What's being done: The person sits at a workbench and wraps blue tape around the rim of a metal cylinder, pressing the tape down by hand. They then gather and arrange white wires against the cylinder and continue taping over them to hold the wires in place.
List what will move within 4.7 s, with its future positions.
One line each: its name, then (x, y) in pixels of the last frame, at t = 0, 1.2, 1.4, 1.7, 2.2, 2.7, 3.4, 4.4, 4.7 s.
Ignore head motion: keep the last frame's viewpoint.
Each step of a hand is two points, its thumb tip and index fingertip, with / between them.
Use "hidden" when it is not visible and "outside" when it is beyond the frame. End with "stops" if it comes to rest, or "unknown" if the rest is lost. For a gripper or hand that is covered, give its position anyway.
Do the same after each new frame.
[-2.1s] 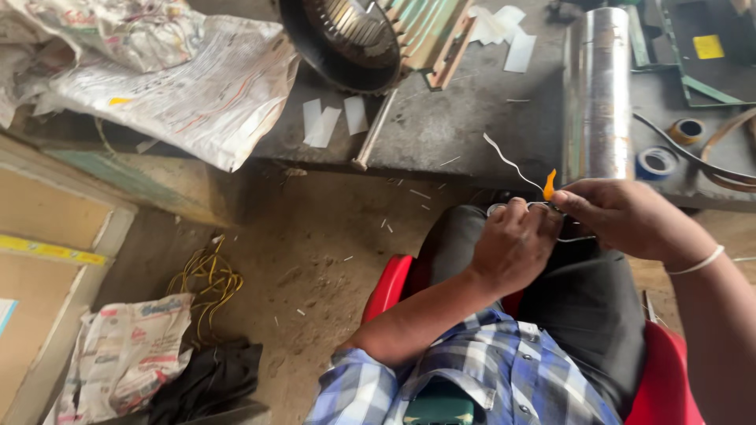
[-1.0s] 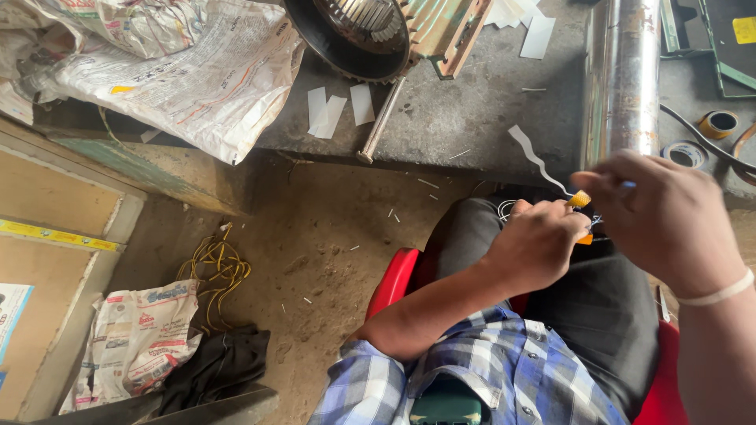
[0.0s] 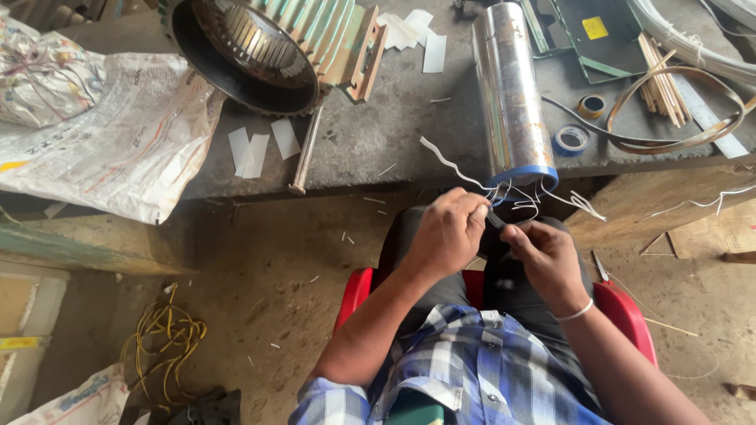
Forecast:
black tape strip with orange backing: (497, 222) (505, 200) (510, 218) (508, 216) (501, 186) (495, 191) (492, 193) (511, 226) (515, 233)
left hand: (485, 207)/(486, 204) (498, 216)/(501, 210) (497, 214)/(495, 213) (499, 204)/(502, 200) (494, 222)/(497, 206) (499, 213)/(492, 208) (503, 211)/(503, 206) (495, 210)/(498, 203) (490, 201)/(491, 201)
right hand: (508, 233)/(504, 241) (525, 201)/(525, 195) (527, 205)/(524, 188) (518, 221)/(514, 216) (511, 194)/(508, 195) (514, 187)/(521, 177) (503, 182)/(505, 180) (509, 227)/(510, 230) (516, 233)/(515, 241)

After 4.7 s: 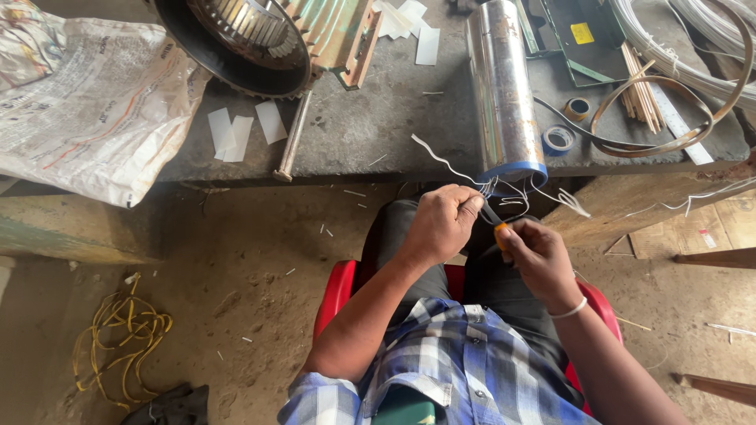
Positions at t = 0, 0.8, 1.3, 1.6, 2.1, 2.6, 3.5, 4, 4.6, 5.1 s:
black tape strip with orange backing: (500, 230) (475, 183) (483, 184) (507, 181) (506, 204) (502, 217) (518, 204) (467, 177) (476, 181) (487, 186)
bunch of white wires: (484, 190) (466, 192) (464, 195) (479, 190) (484, 189) (489, 185) (487, 186) (466, 190) (465, 193) (443, 204)
left hand: (480, 197)/(480, 197) (486, 207)/(477, 195) (496, 208)/(491, 203) (497, 196)/(497, 194) (496, 193)/(495, 186) (488, 196)/(491, 194) (481, 191)/(481, 186) (482, 208)/(485, 191) (487, 206)/(492, 187) (493, 207)/(485, 208)
right hand: (501, 230)/(499, 238) (492, 180)/(497, 157) (492, 180)/(492, 173) (536, 177)/(531, 160) (527, 202)/(537, 177) (520, 210)/(509, 205) (526, 206)/(513, 214) (479, 187)/(485, 176) (477, 164)/(480, 166) (440, 189)/(460, 173)

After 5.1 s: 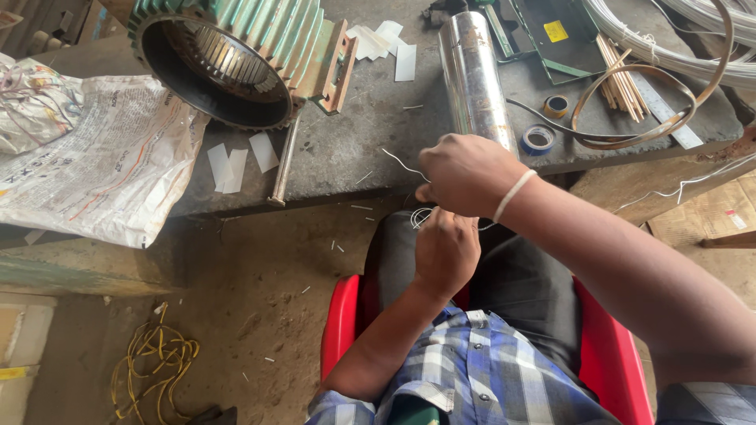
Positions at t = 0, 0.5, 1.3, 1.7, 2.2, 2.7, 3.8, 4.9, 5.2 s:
black tape strip with orange backing: (467, 193) (479, 196) (499, 184) (448, 177) (445, 184) (441, 192) (476, 205) hidden hidden
bunch of white wires: (428, 214) (463, 195) (462, 198) (453, 198) (420, 215) (462, 195) (463, 190) (420, 209) (420, 218)
left hand: (476, 212)/(469, 214) (477, 204)/(482, 205) (469, 211)/(469, 201) (470, 207)/(473, 195) (466, 210)/(461, 213) (470, 204)/(468, 200) (463, 195)/(462, 190) (466, 211)/(464, 209) (475, 211)/(469, 229)
right hand: (421, 200)/(439, 183) (490, 206)/(490, 193) (507, 189)/(500, 200) (453, 190)/(474, 187) (432, 194)/(431, 186) (481, 174)/(481, 172) (484, 212)/(479, 213) (436, 199)/(448, 193) (415, 197)/(420, 196)

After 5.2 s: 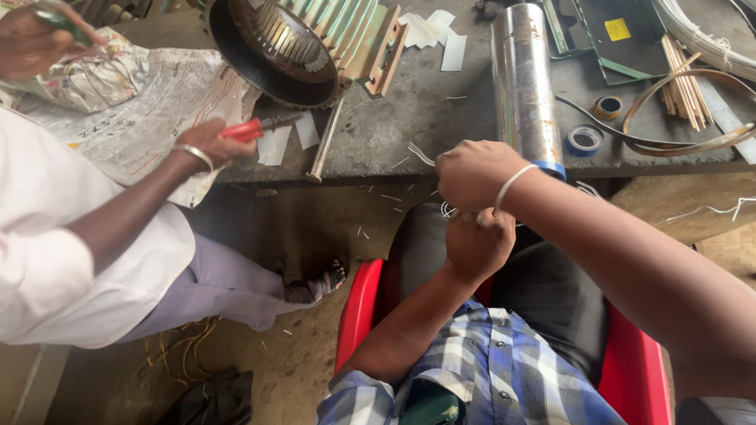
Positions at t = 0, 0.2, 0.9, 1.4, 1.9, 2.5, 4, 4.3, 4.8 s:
black tape strip with orange backing: hidden (475, 192) (496, 185) (518, 189) (511, 194) (508, 184) (463, 192) (476, 197) (500, 205)
bunch of white wires: (450, 209) (456, 205) (490, 184) (502, 186) (495, 183) (488, 192) (468, 192) (496, 193) (491, 186)
left hand: (507, 207)/(499, 224) (512, 199)/(505, 198) (500, 190)/(507, 191) (509, 188)/(508, 184) (506, 188)/(503, 187) (502, 207)/(509, 186) (493, 202)/(495, 176) (494, 194)/(488, 185) (498, 188)/(506, 187)
right hand: (448, 187)/(453, 187) (460, 162)/(454, 148) (510, 193)/(512, 181) (517, 197)/(515, 200) (521, 198)/(519, 200) (507, 181)/(508, 184) (463, 180)/(478, 189) (437, 166)/(430, 153) (520, 177)/(515, 174)

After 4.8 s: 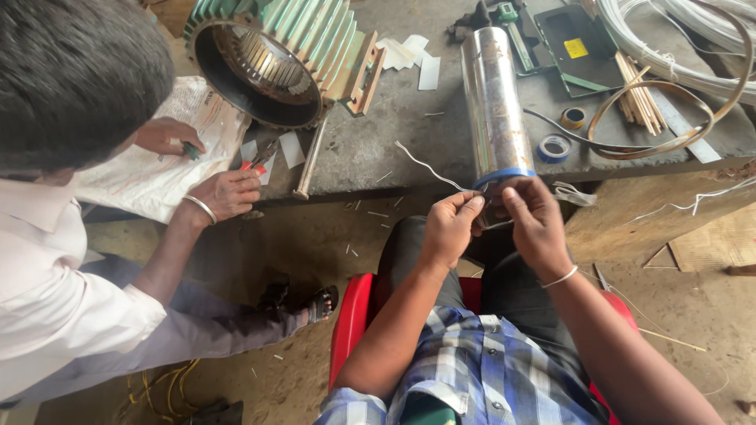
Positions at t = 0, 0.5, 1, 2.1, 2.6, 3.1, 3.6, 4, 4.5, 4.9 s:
black tape strip with orange backing: (486, 210) (495, 219) (491, 200) (459, 193) (470, 198) (481, 202) (481, 201) (481, 199) (467, 243) (647, 217)
left hand: (482, 195)/(489, 194) (482, 194)/(488, 195) (475, 190)/(474, 191) (479, 196)/(477, 180) (473, 204)/(466, 217) (475, 192)/(478, 189) (475, 187)/(474, 189) (475, 187)/(475, 187) stops
right hand: (502, 182)/(497, 180) (489, 191)/(485, 199) (495, 190)/(496, 206) (463, 184)/(473, 184) (404, 196)/(417, 191) (499, 176)/(491, 177) (482, 183)/(485, 174) (484, 186)/(479, 185) (469, 230)/(465, 229) (696, 202)/(666, 194)

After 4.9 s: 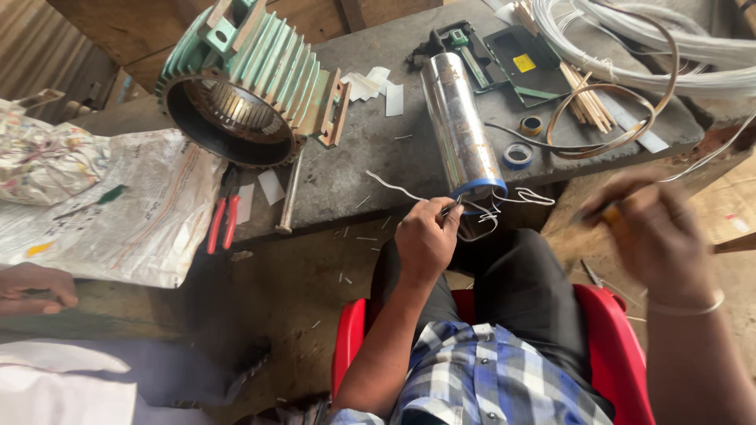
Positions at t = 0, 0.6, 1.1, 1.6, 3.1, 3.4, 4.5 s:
black tape strip with orange backing: (605, 214) (546, 111) (539, 115) stops
blue tape roll: (517, 156) (517, 156) (527, 150) (533, 276) (499, 288) (500, 288) (544, 235)
left hand: (460, 206)/(452, 203) (460, 199)/(454, 197) (454, 216)/(448, 200) (499, 289)/(502, 260) (488, 285)/(484, 282) (491, 283)/(489, 273) (458, 225)/(471, 213)
right hand: (640, 196)/(614, 191) (540, 71)/(544, 74) (521, 167)/(529, 152) (542, 301)/(537, 291) (494, 313)/(495, 274) (496, 308)/(495, 271) (567, 243)/(533, 221)

